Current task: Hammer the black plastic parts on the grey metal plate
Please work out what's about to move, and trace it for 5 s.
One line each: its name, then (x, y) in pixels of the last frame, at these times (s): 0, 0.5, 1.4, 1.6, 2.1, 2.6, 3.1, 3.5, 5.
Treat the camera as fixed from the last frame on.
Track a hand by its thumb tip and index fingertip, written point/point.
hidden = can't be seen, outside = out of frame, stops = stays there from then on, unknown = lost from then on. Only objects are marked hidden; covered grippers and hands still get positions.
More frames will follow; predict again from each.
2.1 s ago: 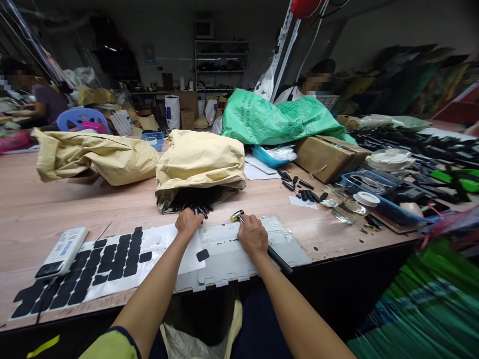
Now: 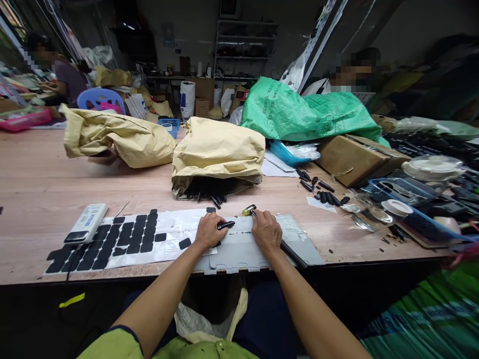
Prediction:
small hammer with yellow tip and black handle: (251, 210) (252, 211) (251, 209) (252, 210) (252, 210) (245, 214) (242, 220) (243, 212) (249, 211)
black plastic part: (225, 225) (231, 283) hidden hidden hidden hidden hidden hidden hidden
black plastic part: hidden hidden (216, 207) (214, 206) (226, 224) (226, 224) (226, 224) (226, 224) hidden
left hand: (226, 228)/(226, 224) (231, 280)/(230, 280) (215, 203)/(211, 206) (215, 213)/(211, 214) (227, 228)/(225, 224) (226, 228)/(226, 223) (227, 228)/(227, 224) (227, 228)/(227, 224) (201, 201)/(202, 199)
right hand: (256, 218)/(255, 211) (255, 217)/(255, 213) (255, 217)/(255, 213) (255, 217)/(255, 213) (256, 217)/(255, 212) (251, 220)/(247, 212) (246, 227)/(241, 219) (247, 220)/(243, 213) (253, 218)/(252, 212)

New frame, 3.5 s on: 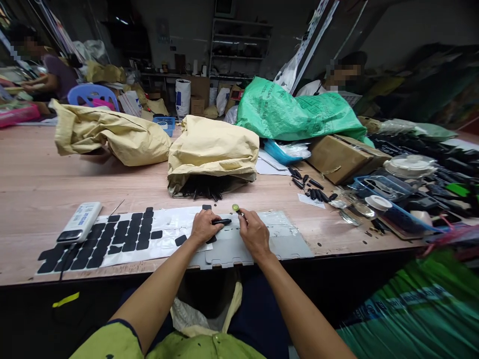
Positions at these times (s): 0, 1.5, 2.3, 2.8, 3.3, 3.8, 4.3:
left hand: (222, 225)/(222, 221) (197, 199)/(198, 197) (220, 226)/(220, 221) (221, 225)/(219, 221) (221, 225)/(220, 222) (220, 226)/(219, 222) (220, 222)/(220, 221)

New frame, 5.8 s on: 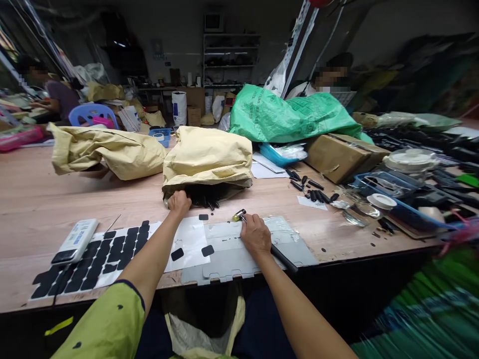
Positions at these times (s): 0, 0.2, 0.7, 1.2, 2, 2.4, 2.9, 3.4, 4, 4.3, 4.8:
small hammer with yellow tip and black handle: (241, 215) (241, 216) (241, 216) (241, 216) (221, 229) (242, 218) stops
black plastic part: hidden hidden (214, 231) (217, 231) (213, 231) (216, 232) (217, 230) (224, 289) hidden hidden hidden
black plastic part: hidden hidden hidden hidden hidden hidden hidden hidden hidden (210, 208) (223, 234)
left hand: (188, 197)/(186, 198) (189, 196)/(186, 198) (214, 236)/(212, 231) (217, 234)/(217, 229) (217, 233)/(218, 230) (216, 233)/(218, 230) (216, 230)/(218, 229) (223, 289)/(225, 284) (207, 203)/(204, 205) (208, 200)/(204, 205) (222, 237)/(221, 233)
right hand: (245, 223)/(244, 218) (245, 223)/(245, 218) (245, 223)/(244, 218) (246, 222)/(242, 217) (227, 234)/(223, 228) (247, 223)/(244, 218) stops

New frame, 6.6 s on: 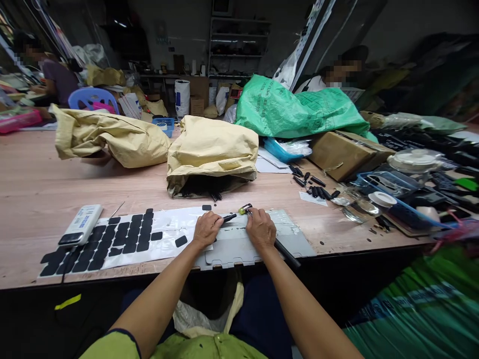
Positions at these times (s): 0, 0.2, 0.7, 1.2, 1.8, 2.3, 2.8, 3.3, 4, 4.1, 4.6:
small hammer with yellow tip and black handle: (247, 209) (247, 209) (248, 210) (247, 209) (248, 209) (248, 210) (243, 209) (235, 216) (249, 208) stops
black plastic part: (228, 217) (228, 217) (223, 297) hidden hidden hidden hidden hidden hidden hidden hidden
black plastic part: hidden hidden hidden hidden hidden (221, 222) (221, 221) (221, 221) (223, 219) (223, 219) (229, 293)
left hand: (222, 218)/(223, 224) (221, 216)/(221, 226) (214, 299)/(218, 294) (193, 191)/(193, 191) (189, 191)/(185, 191) (220, 225)/(220, 221) (222, 224)/(222, 219) (222, 224)/(223, 221) (221, 218)/(221, 220) (221, 218)/(221, 220) (228, 300)/(231, 291)
right hand: (251, 216)/(249, 210) (250, 216)/(250, 211) (250, 216)/(250, 211) (250, 216)/(250, 211) (251, 215)/(251, 212) (251, 216)/(250, 211) (248, 217)/(243, 211) (239, 224)/(234, 216) (253, 215)/(251, 210) stops

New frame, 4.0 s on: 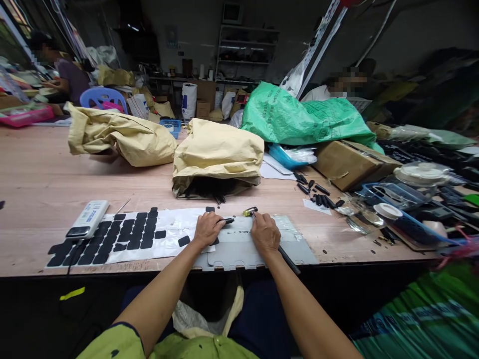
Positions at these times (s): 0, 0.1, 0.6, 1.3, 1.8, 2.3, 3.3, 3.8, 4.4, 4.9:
small hammer with yellow tip and black handle: (252, 212) (251, 212) (252, 212) (251, 211) (252, 212) (249, 213) (241, 212) (246, 213) stops
black plastic part: (226, 221) (226, 222) (230, 295) hidden hidden hidden hidden hidden hidden hidden
black plastic part: hidden hidden hidden hidden (222, 222) (225, 223) (225, 224) (227, 221) (228, 281) hidden
left hand: (224, 220)/(224, 223) (224, 220)/(224, 223) (229, 302)/(231, 293) (188, 193)/(185, 192) (221, 223)/(220, 221) (226, 226)/(226, 222) (226, 226)/(225, 223) (223, 219)/(223, 227) (227, 278)/(227, 278) (211, 200)/(207, 199)
right hand: (256, 219)/(254, 214) (256, 219)/(254, 214) (256, 219)/(255, 214) (256, 218)/(254, 214) (256, 219)/(254, 214) (253, 220)/(249, 214) (246, 220)/(242, 214) (251, 220)/(249, 214) stops

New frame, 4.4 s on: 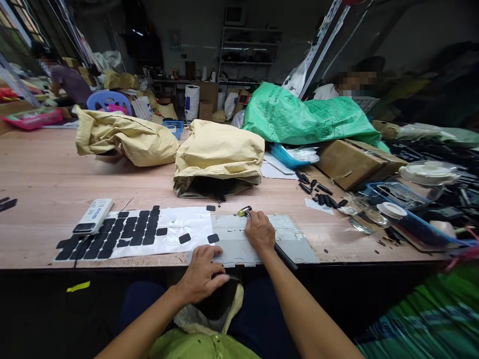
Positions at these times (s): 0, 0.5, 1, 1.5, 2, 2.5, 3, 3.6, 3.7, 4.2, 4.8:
black plastic part: hidden hidden (209, 191) (227, 224) (227, 224) (227, 223) (227, 225) (229, 229) (232, 250) hidden hidden
left hand: (226, 275)/(227, 275) (212, 199)/(209, 198) (211, 195)/(208, 195) (228, 227)/(226, 222) (227, 227)/(226, 223) (228, 227)/(226, 224) (227, 228)/(226, 224) (228, 230)/(230, 232) (229, 249)/(231, 248) (222, 230)/(223, 230) (217, 203)/(213, 201)
right hand: (251, 219)/(249, 214) (251, 219)/(250, 214) (251, 218)/(250, 214) (251, 219)/(250, 214) (249, 219)/(244, 214) (242, 226)/(237, 220) (254, 219)/(251, 214) stops

